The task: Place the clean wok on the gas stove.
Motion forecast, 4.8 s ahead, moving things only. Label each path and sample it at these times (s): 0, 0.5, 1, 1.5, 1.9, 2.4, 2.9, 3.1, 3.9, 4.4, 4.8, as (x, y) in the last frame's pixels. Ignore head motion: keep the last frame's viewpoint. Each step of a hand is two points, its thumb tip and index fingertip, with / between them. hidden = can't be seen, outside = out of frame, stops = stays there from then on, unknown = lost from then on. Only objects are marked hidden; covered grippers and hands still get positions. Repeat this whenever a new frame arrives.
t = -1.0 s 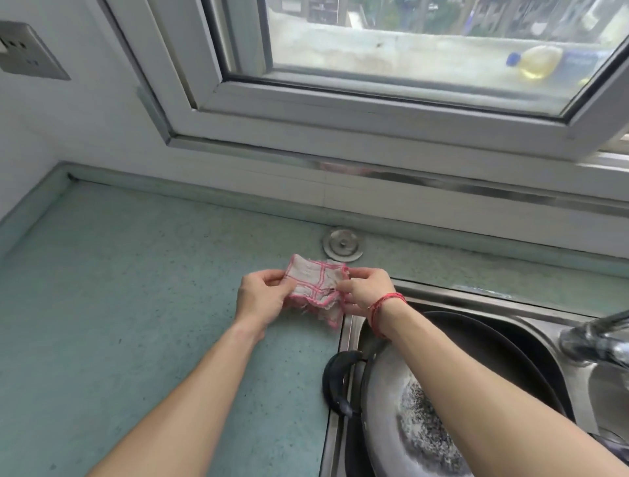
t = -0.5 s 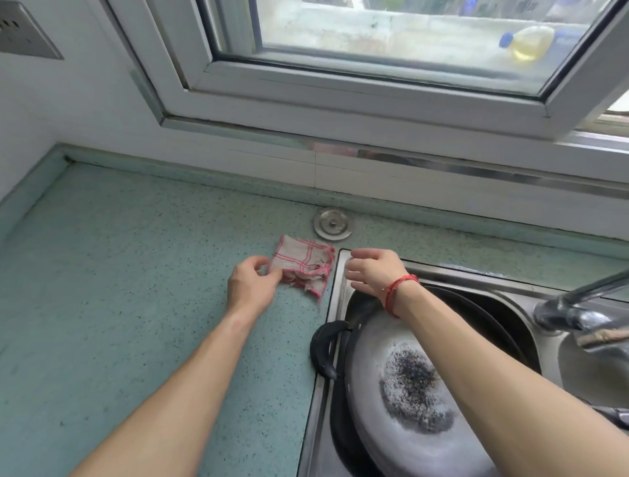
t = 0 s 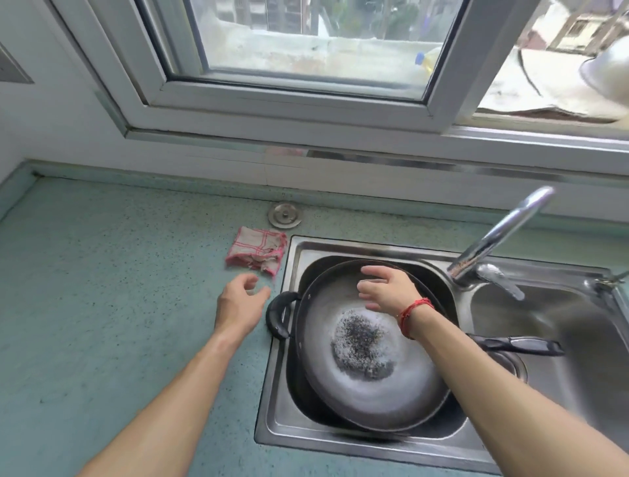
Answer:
dark metal wok with black handles: (370, 344) (370, 344) (370, 344) (368, 341) (379, 337) (388, 338) (360, 365) (329, 383) outside outside outside
left hand: (265, 286)/(257, 275) (286, 309)/(276, 298) (287, 314)/(273, 310) (276, 318)/(283, 320) (279, 317)/(290, 328) (268, 301)/(264, 316) (216, 345)/(218, 368) (166, 383)/(171, 409) outside unknown
right hand: (360, 287)/(360, 270) (448, 339)/(449, 320) (500, 349)/(502, 355) (491, 338)/(492, 342) (516, 334)/(519, 335) (558, 336)/(550, 332) (513, 342)/(520, 345) (477, 344)/(484, 346) (213, 453)/(220, 459) outside outside

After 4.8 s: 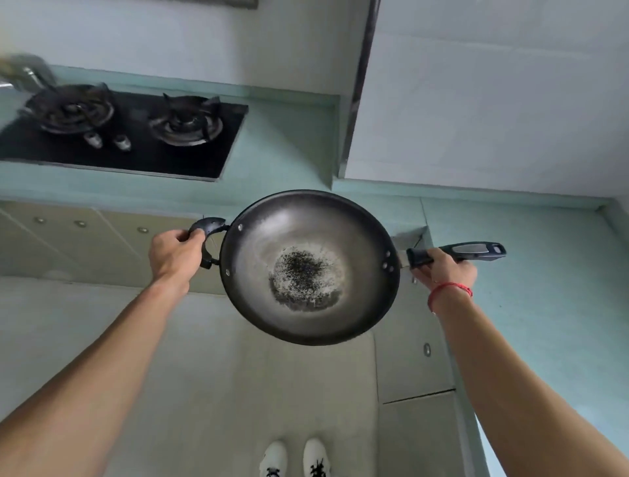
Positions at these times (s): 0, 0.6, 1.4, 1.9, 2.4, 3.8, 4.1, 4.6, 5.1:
dark metal wok with black handles: (310, 268) (254, 253) (165, 189) (156, 131) (156, 99) (176, 90) stops
left hand: (199, 230)/(200, 246) (132, 243)/(140, 255) (55, 174)/(65, 186) (62, 114)/(62, 123) (75, 74)/(73, 84) (112, 65)/(109, 69) (111, 68)/(106, 74) (112, 69)/(112, 79) (113, 70)/(107, 71)
right hand: (424, 252)/(426, 256) (354, 218)/(357, 219) (256, 159)/(257, 158) (237, 110)/(238, 109) (230, 89)/(232, 88) (243, 87)/(251, 94) (240, 87)/(247, 93) (238, 87)/(240, 91) (226, 84)/(220, 89)

